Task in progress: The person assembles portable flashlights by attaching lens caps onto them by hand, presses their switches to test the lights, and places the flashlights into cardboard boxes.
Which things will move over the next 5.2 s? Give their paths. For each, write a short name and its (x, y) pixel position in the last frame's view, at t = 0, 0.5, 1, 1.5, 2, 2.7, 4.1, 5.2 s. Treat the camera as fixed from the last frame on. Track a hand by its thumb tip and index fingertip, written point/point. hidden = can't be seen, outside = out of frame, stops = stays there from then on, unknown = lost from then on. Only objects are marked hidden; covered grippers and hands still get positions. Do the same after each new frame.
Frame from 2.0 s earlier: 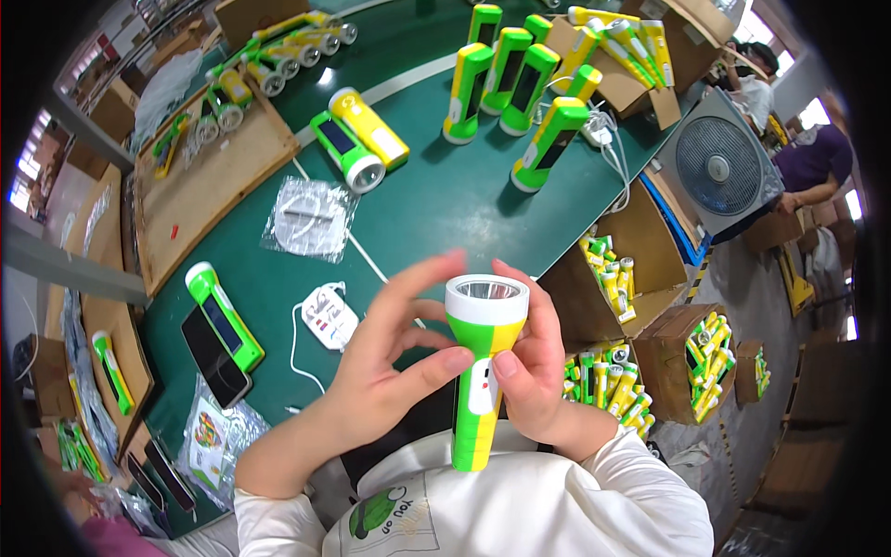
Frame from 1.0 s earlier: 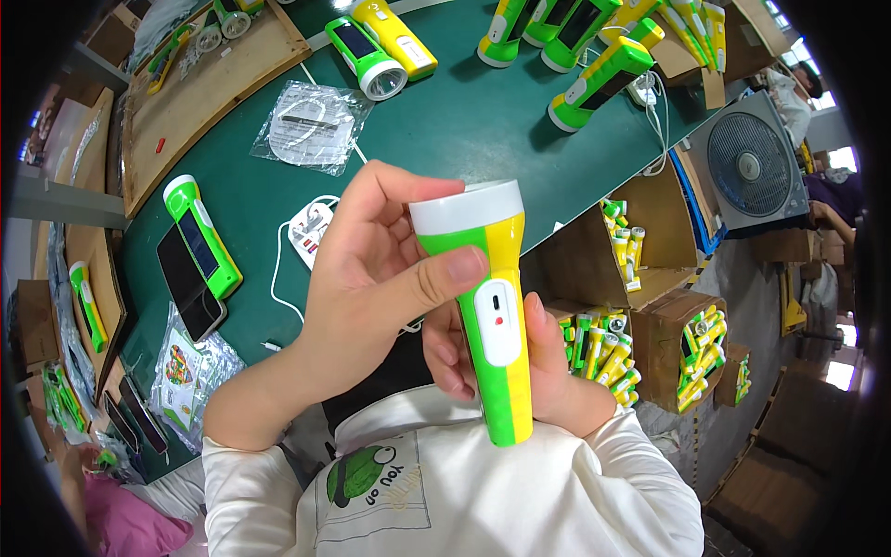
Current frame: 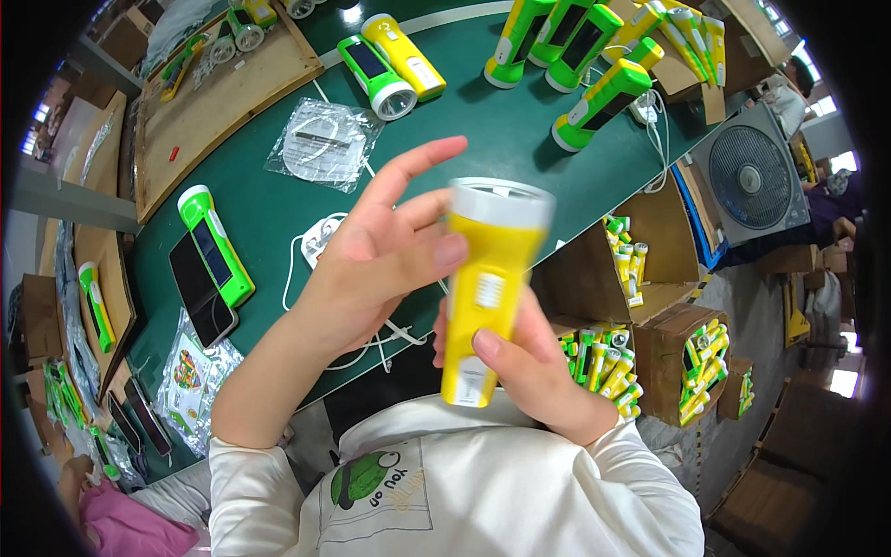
green and yellow flashlight: (486, 295) (449, 319) (467, 332) (383, 299) (355, 231) (406, 263) (434, 225) (453, 240)
white lens cap ring: (501, 201) (443, 196) (448, 234) (339, 223) (327, 160) (365, 227) (345, 232) (377, 270)
left hand: (472, 244)/(464, 156) (394, 174)/(477, 168) (426, 195)/(470, 183) (381, 228)/(392, 226) (317, 157)/(357, 114) (380, 304)/(408, 161) (405, 252)/(406, 170) (424, 278)/(406, 222)
right hand: (476, 364)/(450, 295) (485, 358)/(443, 277) (508, 323)/(414, 329) (385, 375)/(357, 320) (354, 279)/(360, 222) (375, 297)/(382, 239) (387, 249)/(412, 210) (483, 249)/(455, 188)

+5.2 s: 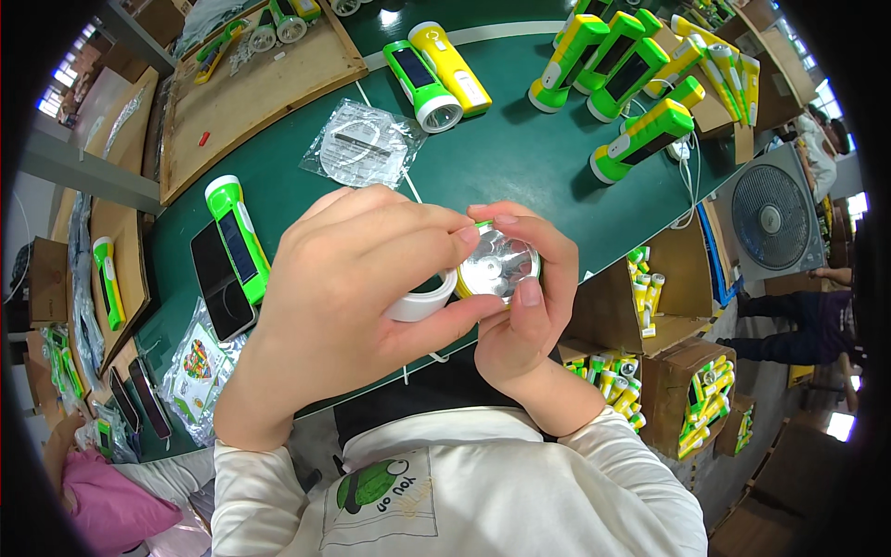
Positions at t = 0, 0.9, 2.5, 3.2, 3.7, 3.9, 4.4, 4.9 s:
green and yellow flashlight: (498, 272) (484, 276) (467, 251) (460, 260) (418, 278) (517, 295) (494, 354) (504, 383)
white lens cap ring: (420, 294) (393, 277) hidden hidden hidden (417, 316) (350, 386) (374, 415)
left hand: (465, 305)/(457, 250) (451, 304)/(446, 240) (449, 266)/(464, 212) (493, 268)/(470, 239) (392, 288)/(422, 241) (487, 323)/(502, 244) (446, 393)/(446, 315) (476, 434)/(471, 345)
right hand: (527, 283)/(504, 218) (500, 279)/(513, 207) (468, 222)/(432, 213) (462, 255)/(420, 203) (389, 296)/(406, 224) (470, 306)/(509, 234) (457, 355)/(482, 287) (461, 369)/(491, 316)

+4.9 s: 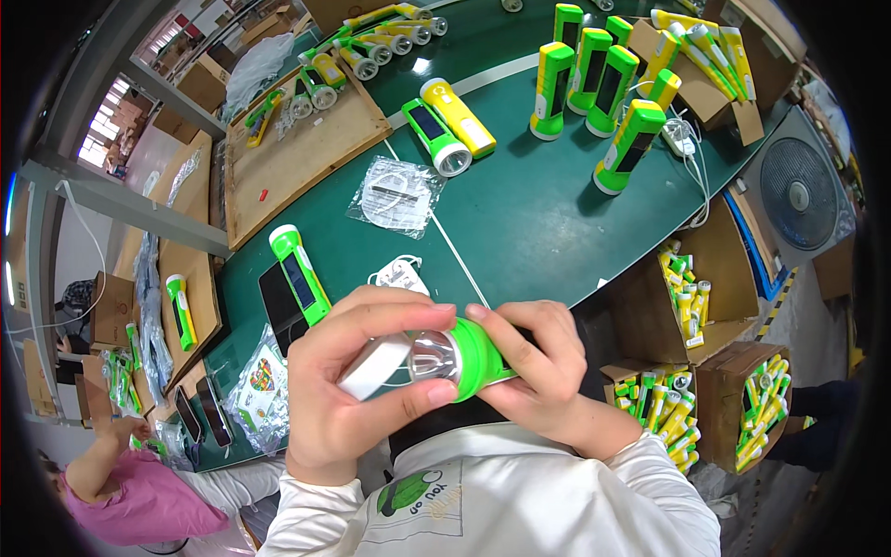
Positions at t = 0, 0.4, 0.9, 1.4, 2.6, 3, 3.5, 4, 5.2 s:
green and yellow flashlight: (487, 361) (475, 348) (533, 332) (560, 347) (487, 347) (488, 385) (547, 439) hidden (492, 363)
white lens cap ring: (374, 366) (382, 352) (500, 314) (536, 329) (444, 327) (435, 352) hidden hidden hidden
left hand: (455, 393)/(441, 318) (445, 357)/(425, 300) (518, 306)/(507, 285) (531, 338)/(553, 288) (445, 331)/(451, 297) (434, 359)/(443, 333) (477, 391)/(467, 351) (431, 428)/(459, 338) (488, 321)/(485, 299)
right hand: (469, 362)/(475, 308) (457, 360)/(473, 303) (500, 347)/(530, 288) (518, 364)/(541, 301) (460, 379)/(470, 315) (457, 397)/(452, 394) (495, 348)/(422, 367) (499, 346)/(430, 357) (461, 387)/(474, 354)

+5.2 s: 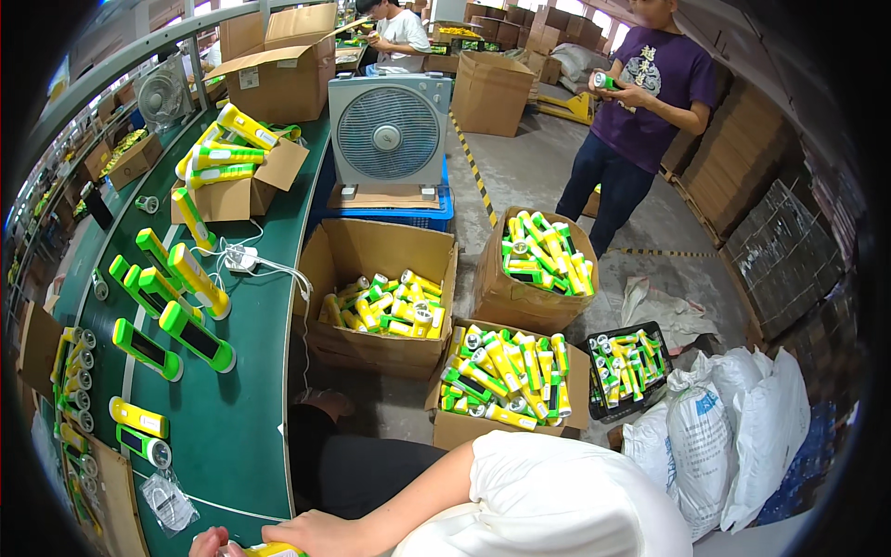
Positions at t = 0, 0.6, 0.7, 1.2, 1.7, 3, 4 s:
green and yellow flashlight: (276, 551) outside outside (289, 541) (272, 531) (286, 531) (284, 534)
left hand: (226, 546)/(211, 538) outside outside (195, 500)/(236, 486) (193, 540)/(212, 481) (180, 501)/(220, 475) (269, 539)/(218, 459)
right hand: outside/(277, 551) outside outside (296, 534)/(303, 547) (299, 541)/(288, 511) (302, 550)/(286, 524) (289, 524)/(293, 538)

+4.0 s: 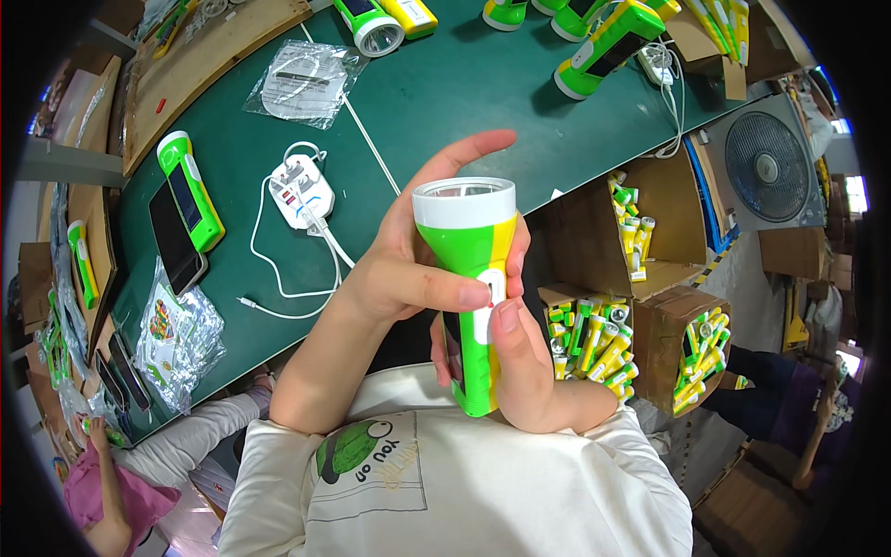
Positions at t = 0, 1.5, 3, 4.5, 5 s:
green and yellow flashlight: (473, 297) (414, 187) (366, 107) (538, 319) (574, 351)
white lens cap ring: (464, 201) (382, 72) outside (527, 374) (554, 403)
left hand: (485, 297)/(507, 133) (281, 229)/(339, 213) (326, 298)/(289, 220) (569, 243)/(567, 244) (594, 336)/(606, 280)
right hand: (508, 301)/(445, 295) (431, 124)/(380, 154) (409, 29)/(335, 67) (549, 377)/(558, 382) (544, 344)/(550, 346)

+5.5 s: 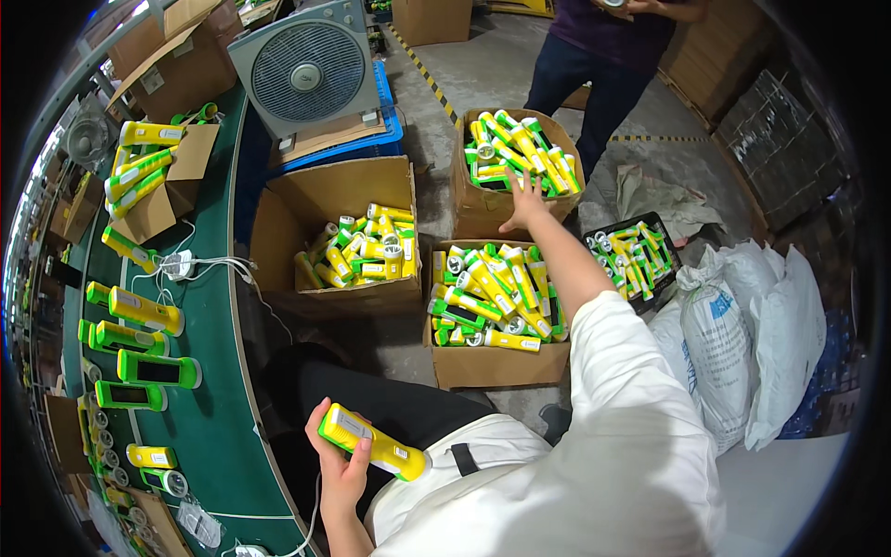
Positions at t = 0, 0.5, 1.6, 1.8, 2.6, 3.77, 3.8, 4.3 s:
green and yellow flashlight: (373, 443) (370, 441) (361, 439) (352, 437) (356, 434) (364, 440) stops
white lens cap ring: (423, 465) (421, 462) (406, 460) (397, 455) (400, 458) (410, 464) stops
green and yellow flashlight: hidden hidden (384, 233) (390, 230) (412, 230) (415, 271) stops
left hand: (370, 438)/(325, 401) (375, 443)/(325, 401) (361, 458)/(316, 405) stops
right hand: (506, 230)/(507, 168) (502, 250)/(512, 239) (394, 256)/(386, 233) (407, 266)/(396, 243) (433, 246)/(442, 242) (409, 260)/(442, 203) (408, 263)/(448, 195) (429, 239)/(428, 212)

